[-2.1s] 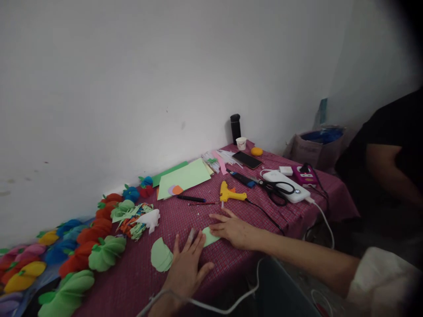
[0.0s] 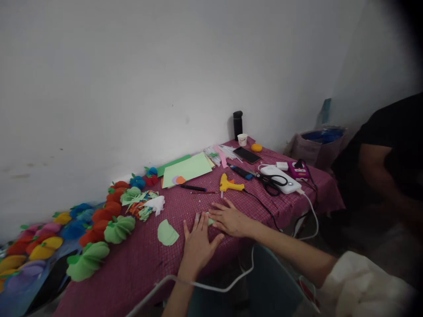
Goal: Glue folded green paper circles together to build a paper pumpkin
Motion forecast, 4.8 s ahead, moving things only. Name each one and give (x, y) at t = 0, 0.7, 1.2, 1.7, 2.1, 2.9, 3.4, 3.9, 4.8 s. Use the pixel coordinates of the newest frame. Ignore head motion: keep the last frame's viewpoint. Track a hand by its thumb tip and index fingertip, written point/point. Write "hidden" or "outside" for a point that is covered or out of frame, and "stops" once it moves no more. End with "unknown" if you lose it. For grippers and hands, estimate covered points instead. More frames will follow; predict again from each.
folded green paper circle: (211, 219) (211, 219) (211, 219) (203, 215) (199, 212) (197, 201) (196, 202) (194, 201) (194, 198)
left hand: (221, 236)/(209, 216) (206, 229)/(205, 215) (199, 220)/(198, 209) (200, 217)/(199, 204) (199, 216)/(198, 213) (197, 203)/(197, 210) stops
right hand: (214, 225)/(207, 216) (222, 222)/(213, 212) (212, 216)/(206, 209) unknown

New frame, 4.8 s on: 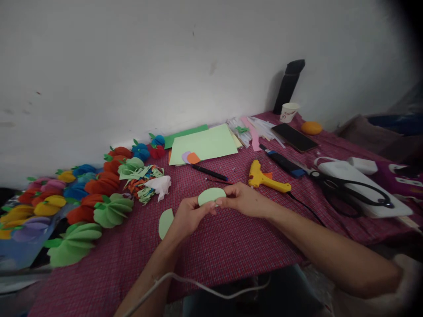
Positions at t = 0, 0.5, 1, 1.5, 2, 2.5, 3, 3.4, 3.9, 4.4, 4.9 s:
folded green paper circle: (212, 195) (212, 196) (212, 198) (213, 196) (213, 198) (214, 201) (215, 201) (215, 199) (214, 199) (212, 202) (226, 221)
left hand: (215, 203)/(215, 212) (215, 205)/(217, 212) (215, 207)/(218, 213) (212, 201)/(213, 211) (212, 200)/(210, 212) (213, 201)/(211, 211) (215, 201)/(214, 210) (213, 200)/(212, 209) (213, 202)/(209, 211) (212, 213)/(211, 214) (220, 248)/(221, 230)
right hand: (215, 203)/(219, 209) (214, 204)/(219, 211) (214, 205)/(217, 214) (216, 197)/(224, 205) (216, 198)/(220, 205) (215, 200)/(220, 206) (217, 201)/(222, 205) (216, 200)/(222, 205) (216, 204)/(225, 208) (215, 205)/(222, 207) (234, 219)/(230, 215)

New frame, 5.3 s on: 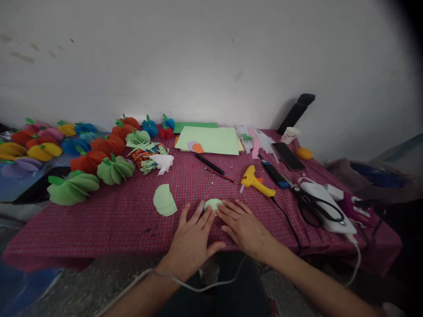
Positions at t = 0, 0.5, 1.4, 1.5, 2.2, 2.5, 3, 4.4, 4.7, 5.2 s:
yellow hot glue gun: (255, 182) (255, 182) (255, 182) (255, 182) (253, 181) (256, 180) (239, 187) (232, 199) stops
left hand: (225, 246)/(217, 214) (221, 246)/(216, 214) (207, 212)/(210, 201) (205, 219)/(210, 207) (228, 251)/(220, 218) stops
right hand: (223, 227)/(214, 214) (226, 232)/(218, 214) (226, 212)/(218, 200) (229, 210)/(221, 199) (259, 191)/(254, 175) (263, 191)/(259, 176) (240, 203)/(235, 203) (233, 213)/(233, 215) (231, 213)/(233, 215) (231, 210)/(231, 212)

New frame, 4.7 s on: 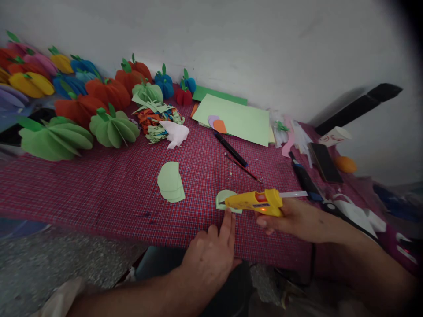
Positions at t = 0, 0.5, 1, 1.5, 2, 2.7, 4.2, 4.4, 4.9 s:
yellow hot glue gun: (259, 202) (261, 200) (257, 198) (259, 194) (263, 192) (271, 193) (286, 212) (286, 214) (286, 216)
left hand: (235, 259)/(232, 218) (235, 259)/(232, 219) (235, 259)/(232, 220) (235, 259)/(232, 220) (234, 258)/(233, 218) (232, 257)/(232, 220) (229, 252)/(231, 219) stops
right hand: (257, 221)/(253, 221) (257, 219)/(251, 217) (255, 218)/(250, 216) (255, 211)/(251, 212) (259, 209)/(253, 208) (268, 211)/(259, 205) (284, 231)/(276, 228) (286, 234)/(276, 232) (286, 236)/(277, 234)

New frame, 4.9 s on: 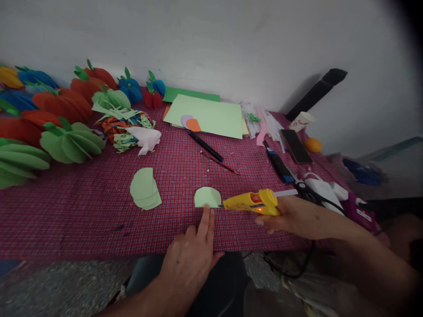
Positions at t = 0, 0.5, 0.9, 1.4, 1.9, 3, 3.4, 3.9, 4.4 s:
yellow hot glue gun: (256, 203) (255, 196) (254, 192) (256, 202) (255, 197) (241, 184) (235, 183) (228, 188) (227, 195)
right hand: (257, 221)/(252, 221) (253, 213)/(250, 212) (252, 210)/(249, 210) (257, 221)/(252, 219) (253, 215)/(251, 214) (239, 201)/(234, 197) (234, 201)/(229, 197) (227, 205)/(231, 208) (228, 213)/(240, 219)

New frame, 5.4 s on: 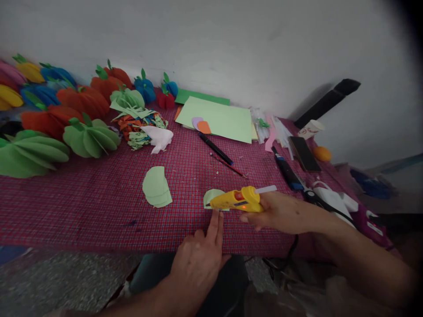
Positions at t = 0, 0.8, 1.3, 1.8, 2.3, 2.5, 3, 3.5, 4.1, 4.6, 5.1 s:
yellow hot glue gun: (239, 200) (276, 178) (265, 178) (269, 182) stops
folded green paper circle: (155, 184) (155, 184) (156, 182) (155, 179) (205, 185) (204, 184) (201, 175) (223, 197) (222, 197) (219, 198) (219, 198)
folded green paper circle: hidden (158, 195) (158, 195) (156, 186) (198, 193) (197, 193) (157, 179) stops
left hand: (222, 253)/(221, 216) (209, 239)/(208, 216) (161, 187)/(153, 165) (154, 181)/(157, 161) (197, 199)/(201, 180) (200, 200)/(201, 195) (157, 188)/(155, 166) (219, 195)/(203, 203) (215, 189)/(212, 176) (214, 199)/(212, 176) (212, 201)/(213, 176)
right hand: (240, 218)/(252, 225) (270, 187)/(270, 179) (263, 189)/(267, 173) (189, 195)/(186, 177) (218, 186)/(220, 181) (214, 182)/(216, 174) (213, 174)/(217, 174) (231, 191)/(227, 192) (227, 190)/(229, 195) (224, 190)/(224, 195) (224, 192)/(225, 196)

